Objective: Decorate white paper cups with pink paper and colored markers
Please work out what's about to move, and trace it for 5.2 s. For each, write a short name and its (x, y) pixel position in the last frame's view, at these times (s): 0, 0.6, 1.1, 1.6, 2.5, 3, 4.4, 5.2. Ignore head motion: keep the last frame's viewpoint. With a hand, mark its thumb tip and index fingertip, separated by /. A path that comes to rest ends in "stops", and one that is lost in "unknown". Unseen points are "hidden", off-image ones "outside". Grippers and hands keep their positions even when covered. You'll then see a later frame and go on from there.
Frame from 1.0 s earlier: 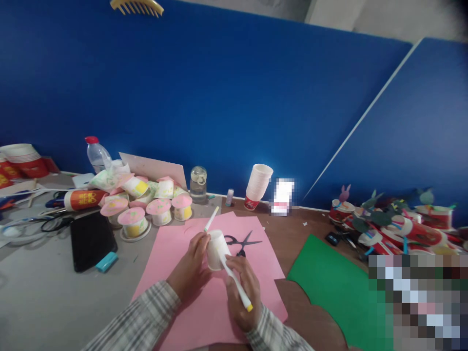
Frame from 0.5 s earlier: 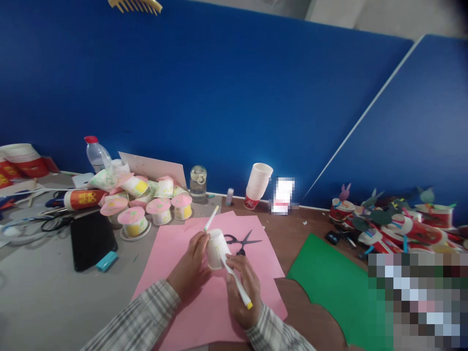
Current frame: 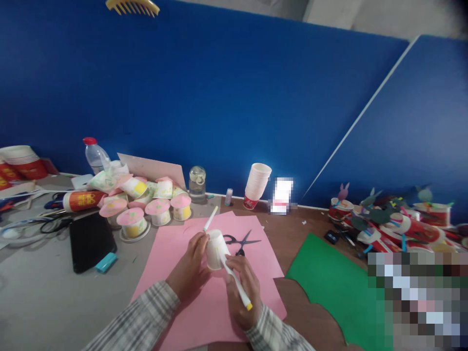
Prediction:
white marker with yellow end: (239, 288) (240, 285) (240, 283) (243, 281) (241, 286) (242, 284) (245, 279) (241, 285)
right hand: (230, 275)/(226, 266) (232, 273)/(227, 264) (233, 271)/(228, 262) (235, 270)/(230, 262) (231, 275)/(228, 268) (233, 273)/(229, 265) (237, 269)/(233, 261) (231, 275)/(227, 267)

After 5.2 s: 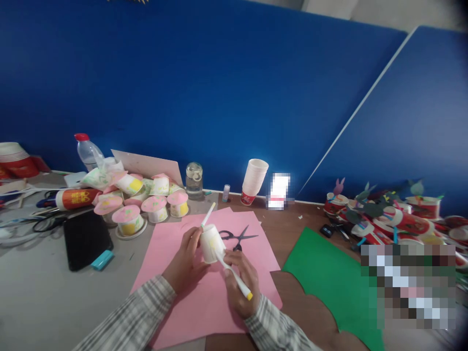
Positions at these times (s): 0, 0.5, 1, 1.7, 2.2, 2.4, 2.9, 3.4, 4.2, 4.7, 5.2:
white marker with yellow end: (238, 279) (237, 280) (244, 271) (241, 279) (238, 279) (239, 277) (239, 278) (238, 277) (243, 276) (244, 268) (243, 269)
right hand: (228, 269)/(224, 262) (228, 270)/(224, 264) (236, 261)/(231, 254) (231, 268)/(226, 263) (228, 270)/(224, 265) (230, 268)/(226, 261) (230, 267)/(226, 260) (229, 269)/(225, 262) (235, 266)/(230, 260) (235, 258)/(231, 255) (234, 260)/(230, 257)

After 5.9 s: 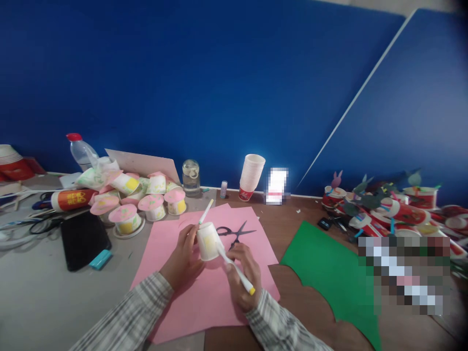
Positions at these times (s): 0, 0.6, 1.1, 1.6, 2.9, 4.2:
white marker with yellow end: (239, 274) (235, 277) (238, 268) (232, 280) (237, 269) (240, 271)
right hand: (229, 264)/(225, 259) (226, 267)/(222, 265) (231, 259)/(227, 255) (222, 270)/(219, 268) (228, 260)/(225, 255) (232, 261)/(227, 258)

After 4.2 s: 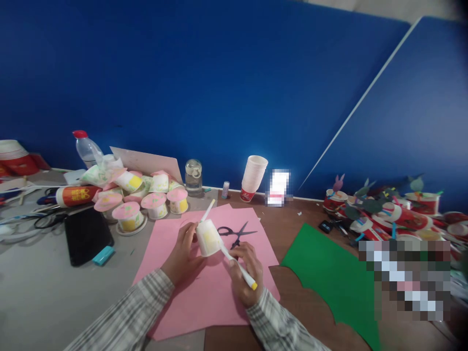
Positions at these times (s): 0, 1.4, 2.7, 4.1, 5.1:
white paper cup with yellow coloring: (209, 238) (208, 237) (208, 238) (209, 239) (212, 247)
white marker with yellow end: (242, 270) (238, 270) (239, 270) (241, 252) (232, 259)
left hand: (206, 256)/(199, 222) (206, 254)/(197, 222) (205, 255)/(197, 223) (209, 259)/(198, 223) (215, 272)/(206, 229)
right hand: (234, 260)/(229, 257) (231, 261)/(227, 259) (231, 261)/(227, 258) (232, 252)/(233, 236) (228, 260)/(220, 251)

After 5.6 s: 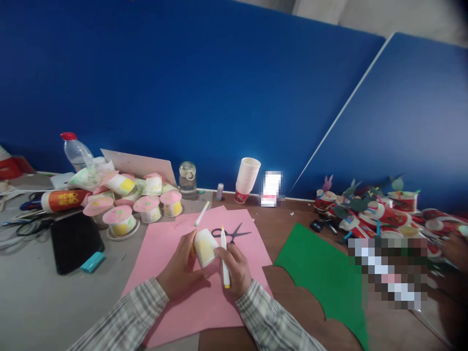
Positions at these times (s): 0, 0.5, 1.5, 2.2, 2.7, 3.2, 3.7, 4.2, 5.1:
white marker with yellow end: (224, 259) (226, 265) (230, 279) (228, 280) (229, 280) (226, 281) (231, 276) (229, 272) (229, 271)
left hand: (213, 274)/(200, 228) (205, 260)/(192, 226) (206, 260)/(192, 226) (205, 258)/(193, 226) (203, 259)/(191, 225) (205, 258)/(191, 225) (205, 259)/(191, 225) (206, 262)/(196, 229) (207, 262)/(197, 231)

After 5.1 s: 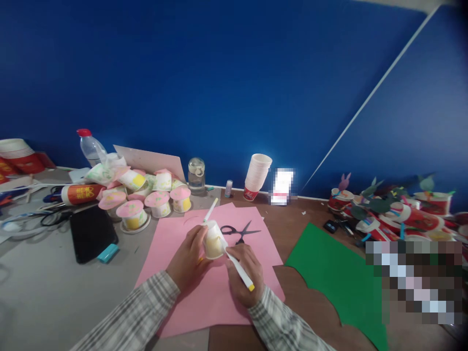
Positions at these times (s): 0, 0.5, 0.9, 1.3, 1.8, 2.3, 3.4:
white marker with yellow end: (240, 269) (237, 270) (237, 273) (237, 270) (233, 272) (236, 274) (228, 274)
right hand: (229, 261)/(225, 252) (227, 264)/(223, 254) (225, 266)/(221, 256) (227, 264)/(222, 255) (222, 266)/(217, 256) (224, 265)/(219, 257) (217, 267)/(211, 257)

